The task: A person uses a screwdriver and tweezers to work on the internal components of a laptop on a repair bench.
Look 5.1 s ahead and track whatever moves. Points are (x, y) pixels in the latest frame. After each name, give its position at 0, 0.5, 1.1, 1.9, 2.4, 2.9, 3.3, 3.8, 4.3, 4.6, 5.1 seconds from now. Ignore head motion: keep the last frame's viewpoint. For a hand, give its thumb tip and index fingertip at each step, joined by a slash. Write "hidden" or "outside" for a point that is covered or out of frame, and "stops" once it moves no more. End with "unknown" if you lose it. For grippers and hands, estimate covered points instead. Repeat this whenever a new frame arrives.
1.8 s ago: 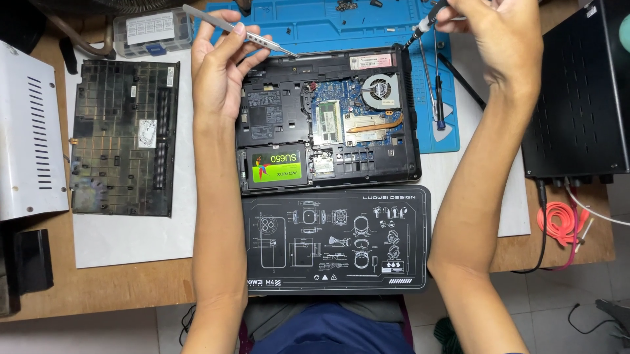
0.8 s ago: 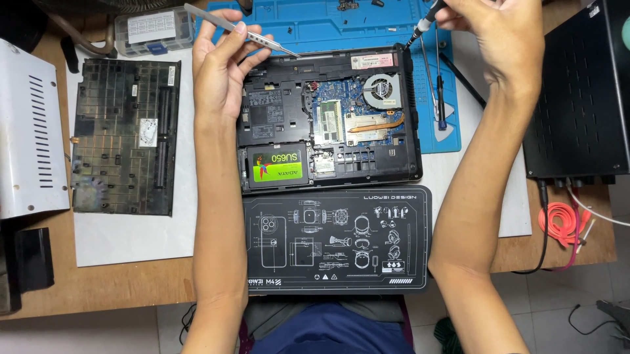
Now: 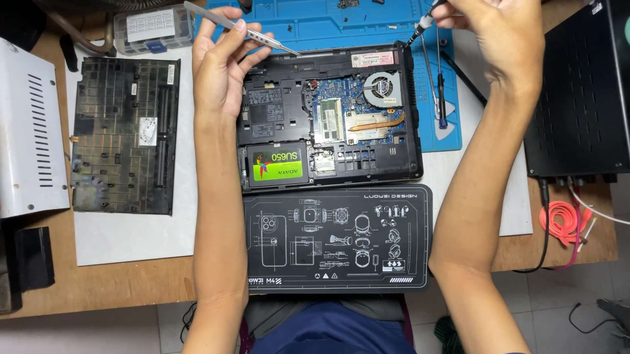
black and white precision screwdriver: (428, 18) (429, 17) (432, 16) (429, 20) (423, 38) (445, 60) (488, 91) (402, 172) (397, 174) stops
left hand: (244, 24)/(237, 16) (244, 24)/(237, 16) (244, 24)/(238, 17) (243, 24)/(237, 16) (243, 24)/(237, 15) (240, 22)/(234, 15) (236, 16)/(230, 9) (228, 15)/outside (222, 13)/outside stops
right hand: outside outside outside outside (435, 8)/outside (446, 44)/(463, 27) (520, 92)/(564, 46) (409, 175)/(445, 176) (406, 178)/(431, 176) (397, 183)/(435, 184) (397, 177)/(433, 177)

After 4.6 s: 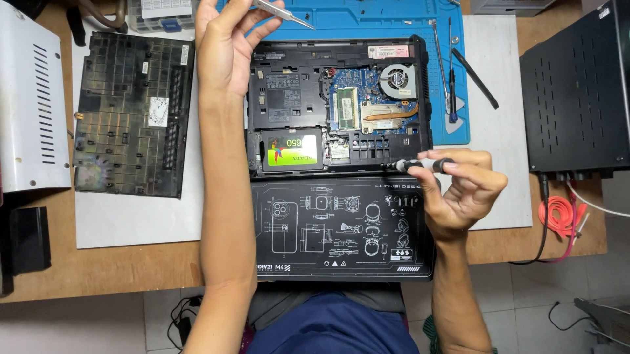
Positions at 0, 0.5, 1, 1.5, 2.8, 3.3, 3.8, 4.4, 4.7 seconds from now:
black and white precision screwdriver: (420, 165) (417, 163) (415, 158) (415, 160) (416, 158) (419, 158) (419, 159) (420, 159) (418, 153)
right hand: (416, 170)/(456, 171) (416, 165)/(454, 164) (424, 165)/(446, 163) (422, 166)/(448, 164) (428, 162)/(448, 160) (428, 165)/(454, 163) (426, 164)/(453, 162) (418, 163)/(454, 158) (422, 161)/(449, 152)

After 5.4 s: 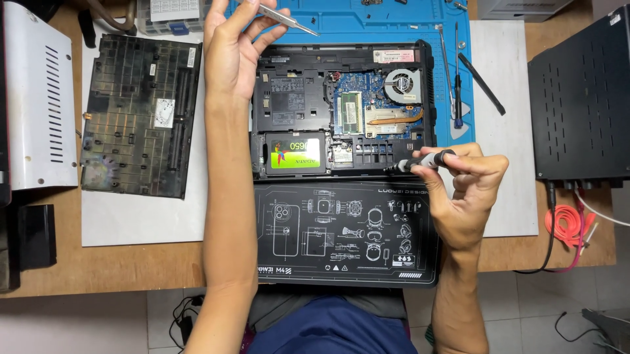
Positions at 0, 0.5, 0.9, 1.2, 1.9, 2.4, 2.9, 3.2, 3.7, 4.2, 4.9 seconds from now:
black and white precision screwdriver: (423, 161) (420, 159) (420, 157) (421, 155) (420, 154) (417, 151) (411, 133) (440, 120) (427, 53) (285, 105) (272, 47)
silver metal tweezers: (273, 14) (274, 14) (274, 13) (272, 13) (271, 14) (270, 13) (265, 11) (267, 11) (259, 13) (242, 10) (229, 13)
left hand: (255, 3)/outside (256, 2)/outside (255, 2)/outside (257, 3)/outside (253, 2)/outside (259, 1)/outside outside (258, 1)/outside (246, 1)/outside (211, 4)/outside (195, 8)/outside
right hand: (417, 167)/(457, 161) (414, 167)/(451, 160) (415, 164)/(451, 157) (413, 162)/(451, 154) (417, 161)/(416, 143) (404, 170)/(408, 145) (405, 145)/(405, 134) (436, 132)/(435, 111) (402, 58)/(444, 14) (267, 126)/(274, 95) (255, 60)/(266, 22)

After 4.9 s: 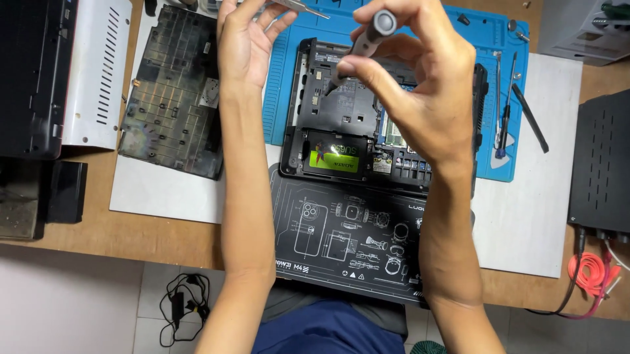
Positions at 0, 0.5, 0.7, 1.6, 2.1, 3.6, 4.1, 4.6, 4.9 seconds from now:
black and white precision screwdriver: (359, 51) (428, 21) (432, 23) outside outside outside outside outside outside
silver metal tweezers: (295, 5) (275, 10) (272, 9) outside outside outside (265, 3) (293, 3) outside
left hand: outside outside outside outside outside outside (297, 4)/outside (323, 8)/outside outside/(317, 3)
right hand: (336, 60)/(363, 25) (417, 13)/outside (431, 7)/outside outside outside outside outside outside outside

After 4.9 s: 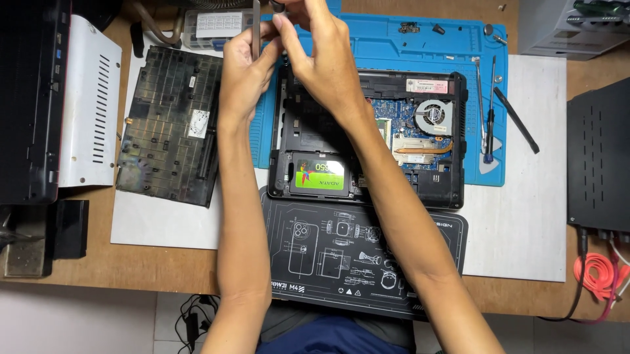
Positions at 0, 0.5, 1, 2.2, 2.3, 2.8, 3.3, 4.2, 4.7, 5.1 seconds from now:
black and white precision screwdriver: (279, 20) (275, 21) (273, 25) (280, 24) (280, 23) (270, 29) (272, 27) (272, 27) (272, 28) (277, 25)
left hand: (284, 31)/(289, 35) (287, 38)/(281, 26) (285, 37)/(285, 37) (283, 41)/(276, 13) (282, 38)/(276, 14) (284, 38)/(278, 23) (283, 34)/(273, 33) (281, 36)/(285, 27) (279, 44)/(272, 32) (279, 37)/(275, 19)
right hand: (277, 19)/(278, 0) (268, 27)/(273, 10) (268, 33)/(270, 10) (277, 32)/(281, 17) (279, 31)/(282, 16) (269, 41)/(273, 25) (279, 37)/(280, 24) (279, 38)/(282, 27) (266, 42)/(276, 22) (277, 34)/(282, 23)

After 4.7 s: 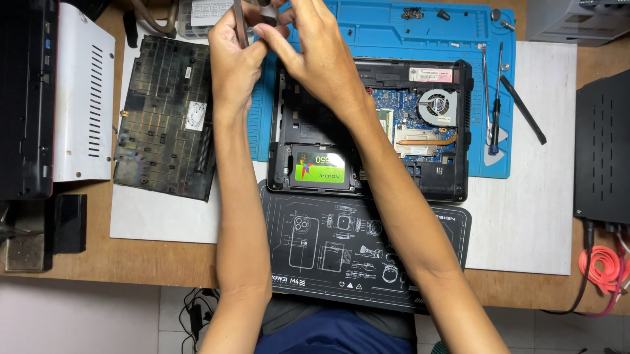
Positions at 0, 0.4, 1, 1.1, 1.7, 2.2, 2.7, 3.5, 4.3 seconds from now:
left hand: (275, 31)/(268, 18) (275, 23)/(270, 4) (278, 24)/(270, 7) (275, 22)/(269, 4) (279, 25)/(275, 8) (276, 23)/(270, 2) (276, 27)/(271, 5) (274, 23)/(272, 9) (274, 22)/(271, 10)
right hand: (262, 28)/(271, 7) (272, 19)/(277, 8) (267, 21)/(276, 10) (273, 18)/(278, 7) (267, 24)/(272, 8) (266, 23)/(276, 11) (272, 19)/(279, 10) stops

